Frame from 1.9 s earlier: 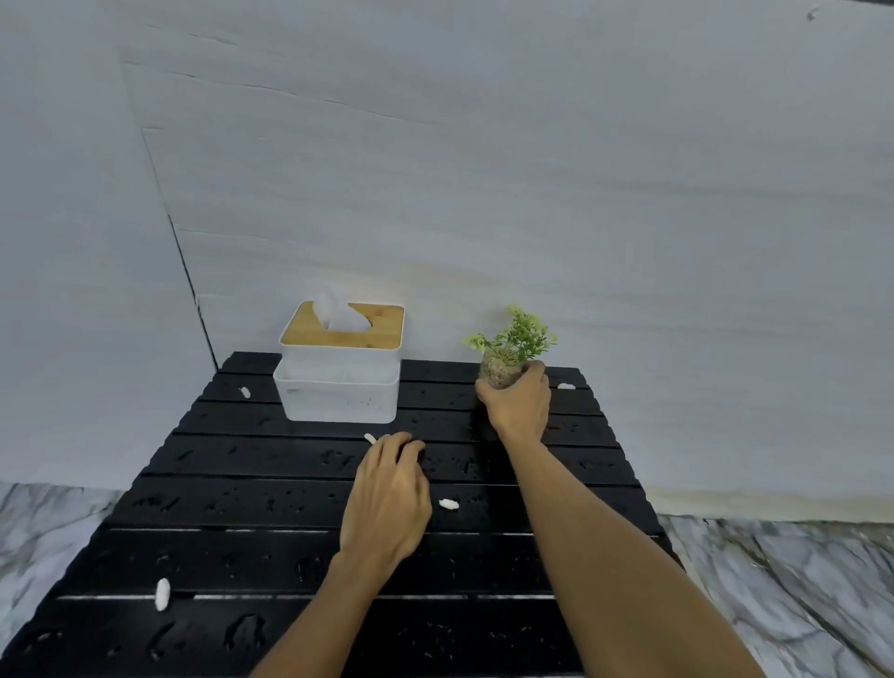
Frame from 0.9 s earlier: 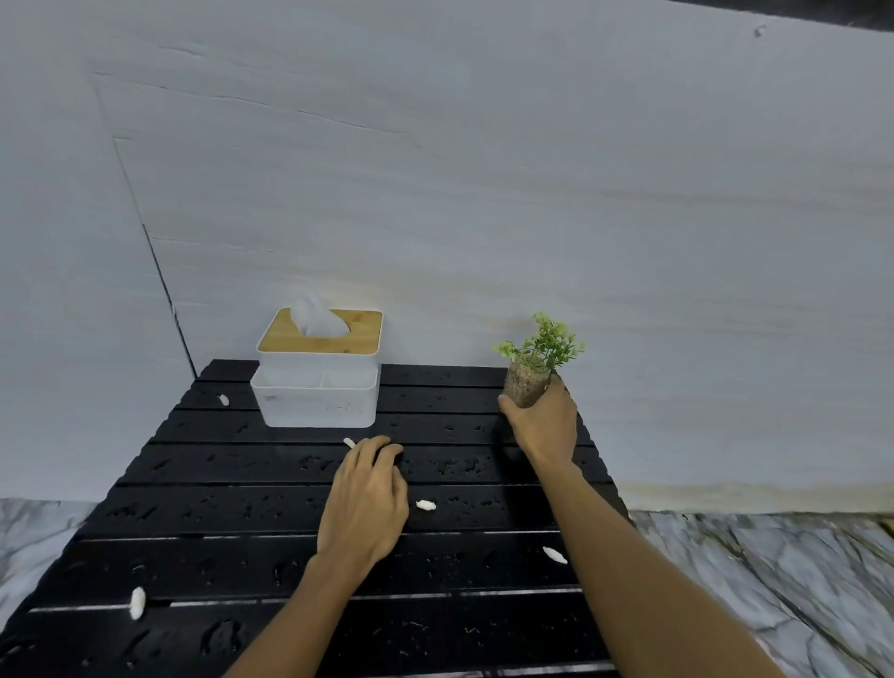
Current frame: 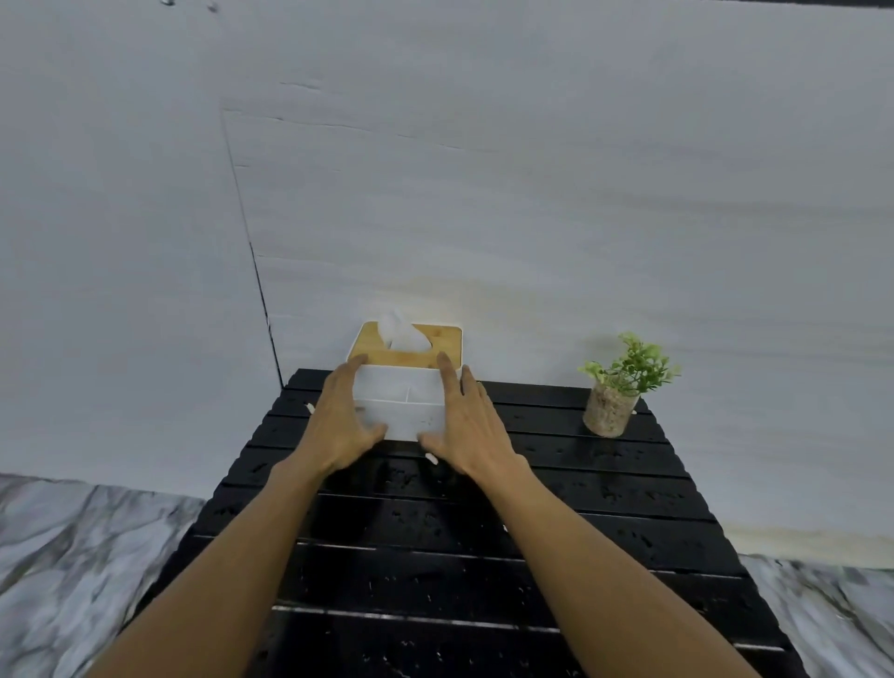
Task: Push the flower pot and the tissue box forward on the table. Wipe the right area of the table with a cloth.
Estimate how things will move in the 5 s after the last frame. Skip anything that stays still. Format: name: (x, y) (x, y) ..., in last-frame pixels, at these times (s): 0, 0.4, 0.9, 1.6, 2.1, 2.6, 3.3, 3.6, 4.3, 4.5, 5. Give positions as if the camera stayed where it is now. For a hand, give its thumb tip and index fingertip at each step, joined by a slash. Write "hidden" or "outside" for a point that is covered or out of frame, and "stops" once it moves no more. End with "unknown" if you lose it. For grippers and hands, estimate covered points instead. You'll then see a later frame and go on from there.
white tissue box with wooden lid: (404, 382) (427, 371) (505, 380) (502, 385) stops
grey wiping cloth: outside outside outside outside outside outside outside outside (605, 664) outside (599, 573)
left hand: (384, 430)/(361, 360) (409, 422)/(389, 359) (489, 434)/(473, 371) (490, 427)/(471, 370) (488, 449)/(458, 385) (506, 670)/(486, 590) outside outside outside/(439, 623) outside/(437, 605) (429, 645)/(421, 578)
right hand: (423, 440)/(444, 359) (444, 432)/(466, 359) (525, 443)/(542, 378) (527, 442)/(541, 377) (523, 464)/(557, 389) (642, 669)/(645, 588) outside outside outside/(599, 639) outside/(715, 673) (579, 591)/(585, 534)

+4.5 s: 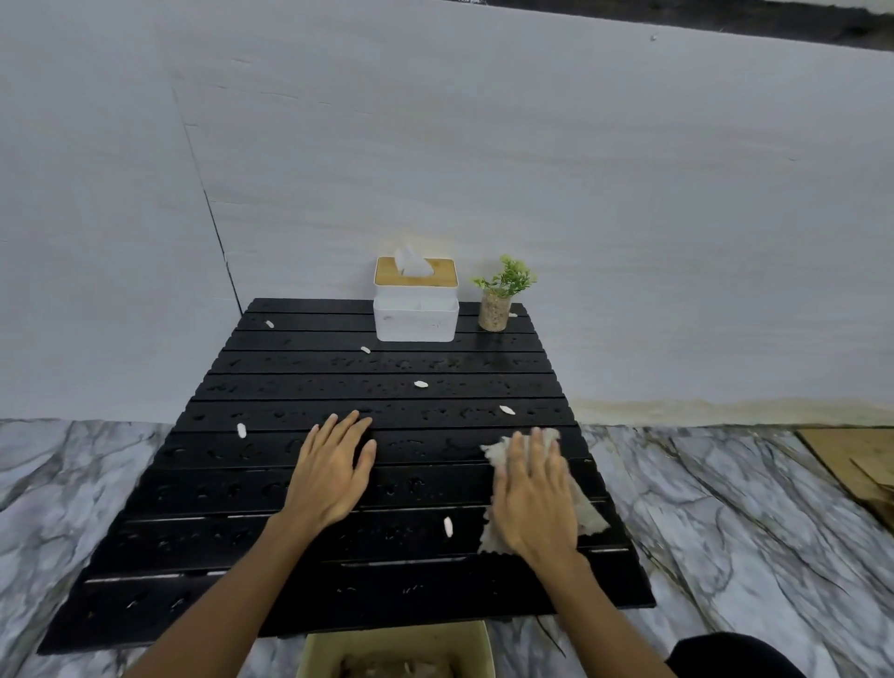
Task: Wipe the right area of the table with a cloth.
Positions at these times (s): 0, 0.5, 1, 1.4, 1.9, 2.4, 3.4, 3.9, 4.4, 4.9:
grey wiping cloth: (539, 492) (490, 425) (544, 419) (479, 403) (518, 372) (472, 390) (456, 375) (391, 365) (355, 385) (330, 367)
small white scrap: (366, 350) (366, 350) (366, 350) (366, 350) (366, 350) (366, 350) (366, 350) (366, 350) (366, 350) (314, 380)
small white scrap: (420, 384) (420, 384) (420, 384) (420, 384) (420, 384) (420, 384) (420, 384) (369, 401) (334, 411) (340, 416)
small white scrap: (507, 410) (507, 410) (507, 410) (507, 410) (507, 410) (440, 429) stops
left hand: (371, 445)/(367, 420) (360, 432)/(357, 411) (358, 419)/(355, 400) (362, 400)/(356, 385) (362, 395)/(357, 378) (359, 394)/(356, 378) (341, 399)/(337, 381) (331, 395)/(328, 377) (309, 406)/(301, 375) (296, 402)/(292, 380)
right hand: (504, 469)/(525, 434) (455, 406)/(464, 381) (519, 395)/(541, 377) (446, 389)/(453, 365) (493, 351)/(512, 340) (442, 379)/(453, 358) (432, 365)/(453, 354) (378, 372)/(385, 349) (349, 368)/(339, 365) (321, 362)/(320, 352)

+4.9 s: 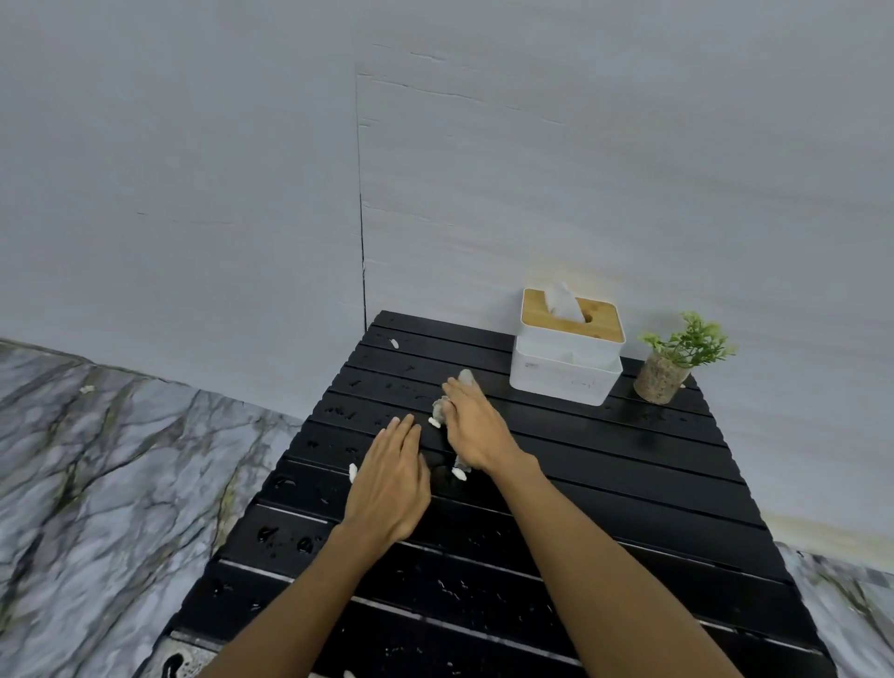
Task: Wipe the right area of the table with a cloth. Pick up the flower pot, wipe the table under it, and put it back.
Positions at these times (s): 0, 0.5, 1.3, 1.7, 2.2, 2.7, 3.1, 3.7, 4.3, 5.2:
small flower pot with green plant: (669, 366) (669, 366) (669, 366) (669, 366) (669, 366) (669, 366) (669, 363) (704, 358) (672, 315) (668, 300)
grey wiping cloth: (457, 412) (465, 491) (613, 444) (615, 448) (683, 462) (699, 479) (695, 479) (696, 471) (680, 399) (647, 374)
small white scrap: (434, 421) (426, 477) (455, 480) stops
small white scrap: (458, 474) (459, 511) stops
small white scrap: (683, 385) (683, 385) (683, 385) (683, 385) (683, 385) (683, 385) (683, 385) (683, 385) (659, 383) (625, 381)
left hand: (421, 457)/(415, 422) (390, 467)/(403, 411) (471, 432)/(467, 408) (527, 439)/(513, 410) (604, 454)/(604, 424) (677, 418)/(639, 365) (680, 396)/(646, 359) (715, 391)/(685, 357) (673, 350)/(653, 317) (670, 334)/(648, 299)
right hand: (448, 405)/(446, 390) (452, 481)/(434, 474) (597, 455)/(606, 436) (610, 443)/(611, 439) (687, 456)/(690, 437) (699, 486)/(694, 474) (696, 484)/(692, 471) (698, 472)/(695, 454) (658, 408)/(688, 395) (644, 365)/(637, 375)

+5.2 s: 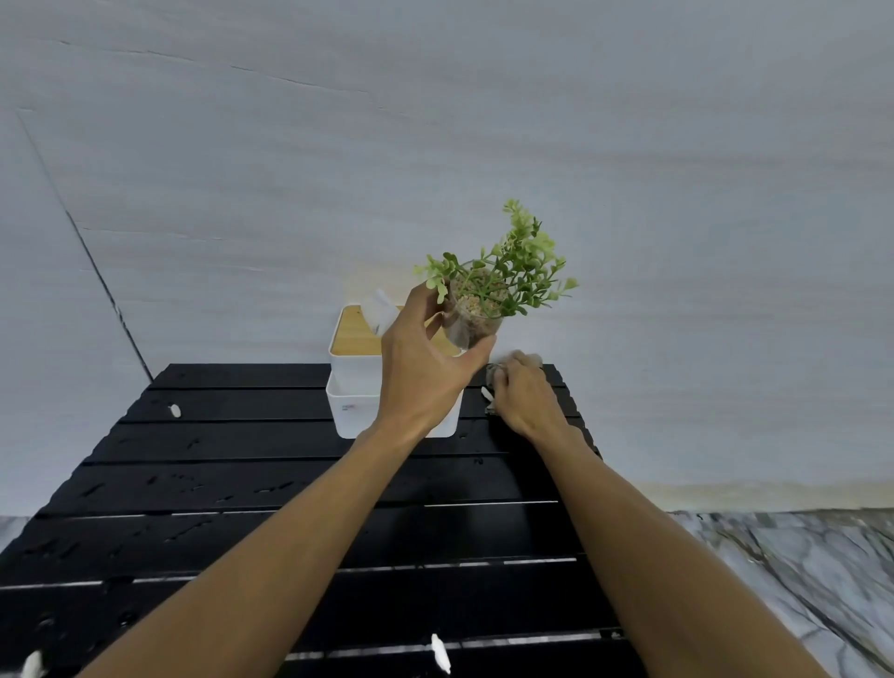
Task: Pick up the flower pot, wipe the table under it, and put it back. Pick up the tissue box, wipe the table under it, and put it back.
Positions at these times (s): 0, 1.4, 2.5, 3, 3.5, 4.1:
small flower pot with green plant: (482, 298) (495, 294) (540, 355) (529, 361) stops
grey wiping cloth: (508, 380) (490, 450) (559, 481) (554, 482) (555, 484) (551, 473)
small white scrap: (486, 394) hidden (531, 531) stops
left hand: (495, 340)/(460, 301) (512, 341)/(469, 289) (557, 392)/(518, 353) (546, 399)/(509, 363) (543, 448)/(516, 400) (364, 443)/(359, 402)
right hand: (502, 371)/(499, 384) (488, 459)/(469, 441) (555, 480)/(546, 476) (550, 485)/(542, 456) (553, 497)/(542, 455) (547, 478)/(543, 448)

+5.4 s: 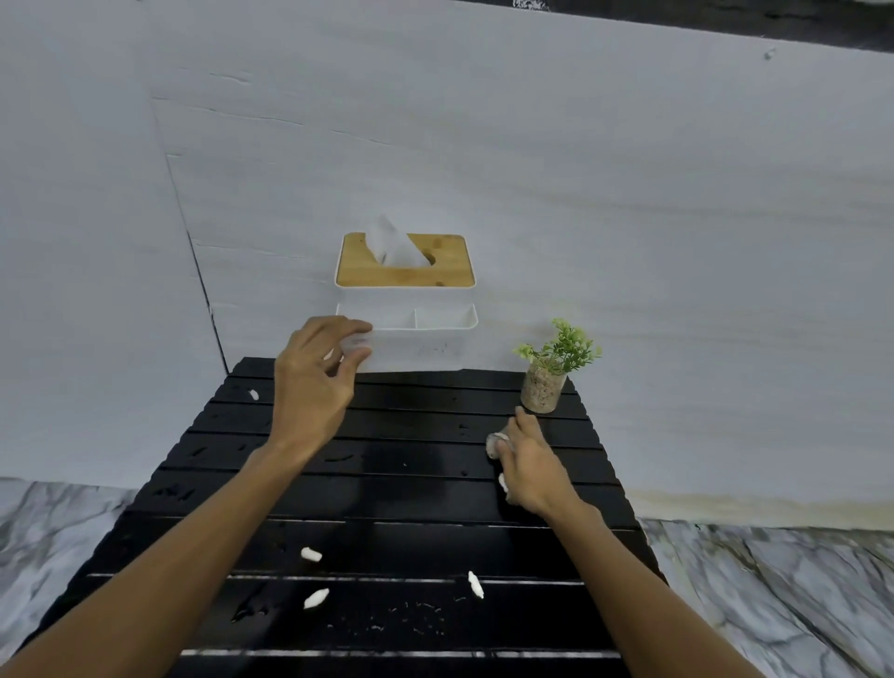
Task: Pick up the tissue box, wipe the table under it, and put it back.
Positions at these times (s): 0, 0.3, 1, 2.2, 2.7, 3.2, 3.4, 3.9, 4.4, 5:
white tissue box with wooden lid: (407, 302) (392, 280) (380, 291) (386, 277) (366, 272) (378, 270) (380, 265) (398, 276) (438, 331) (451, 369)
grey wiping cloth: (506, 449) (421, 493) (478, 430) (462, 384) (342, 394) (475, 397) (438, 377) (327, 441) (484, 480) (493, 485)
left hand: (367, 352)/(370, 333) (352, 335)/(351, 313) (340, 340)/(339, 321) (344, 323)/(345, 304) (325, 319)/(325, 299) (333, 317)/(332, 297) (338, 313)/(337, 292) (354, 324)/(353, 315) (395, 376)/(399, 374) (409, 411)/(417, 411)
right hand: (498, 447)/(498, 449) (417, 481)/(404, 479) (456, 444)/(474, 415) (468, 400)/(477, 385) (352, 413)/(341, 388) (490, 422)/(479, 398) (421, 388)/(426, 381) (348, 454)/(329, 434) (503, 502)/(479, 471) (511, 506)/(488, 477)

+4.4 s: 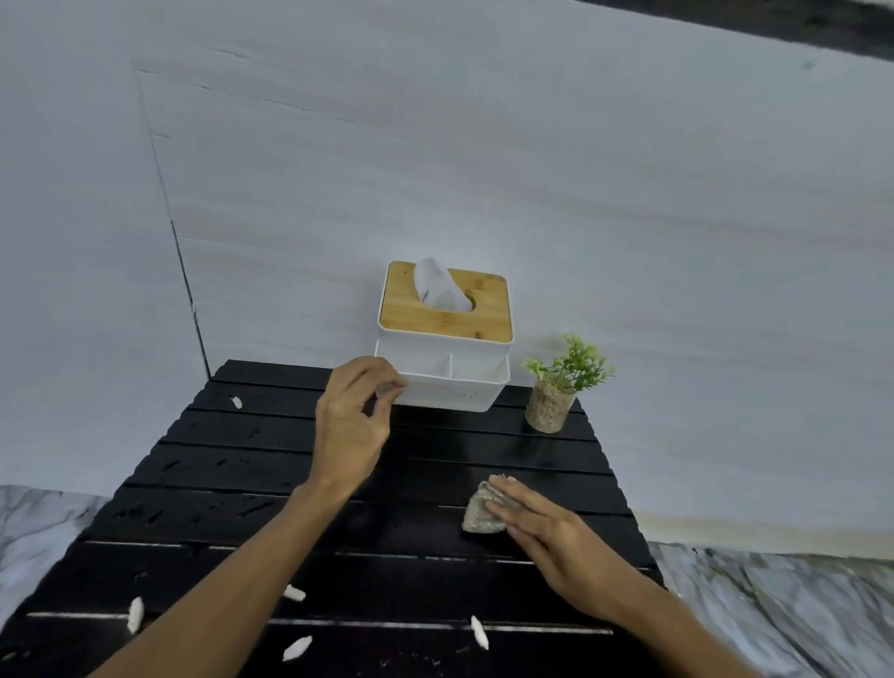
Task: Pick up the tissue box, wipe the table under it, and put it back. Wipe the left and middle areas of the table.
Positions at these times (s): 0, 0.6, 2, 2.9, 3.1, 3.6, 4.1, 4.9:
white tissue box with wooden lid: (444, 343) (455, 384) stops
grey wiping cloth: (489, 509) (499, 514) (399, 482) (290, 411) (244, 463) (340, 385) (265, 374) (271, 386)
left hand: (396, 391)/(401, 389) (408, 428)/(418, 429) (172, 520)/(184, 499) (162, 505)/(176, 470) (166, 503)/(176, 470) (161, 499)/(172, 463) (156, 496)/(170, 460) (146, 504)/(138, 454)
right hand: (510, 534)/(484, 498) (518, 539)/(494, 504) (403, 510)/(407, 469) (303, 426)/(294, 409) (264, 479)/(244, 457) (332, 410)/(341, 398) (257, 393)/(261, 376) (276, 384)/(263, 387)

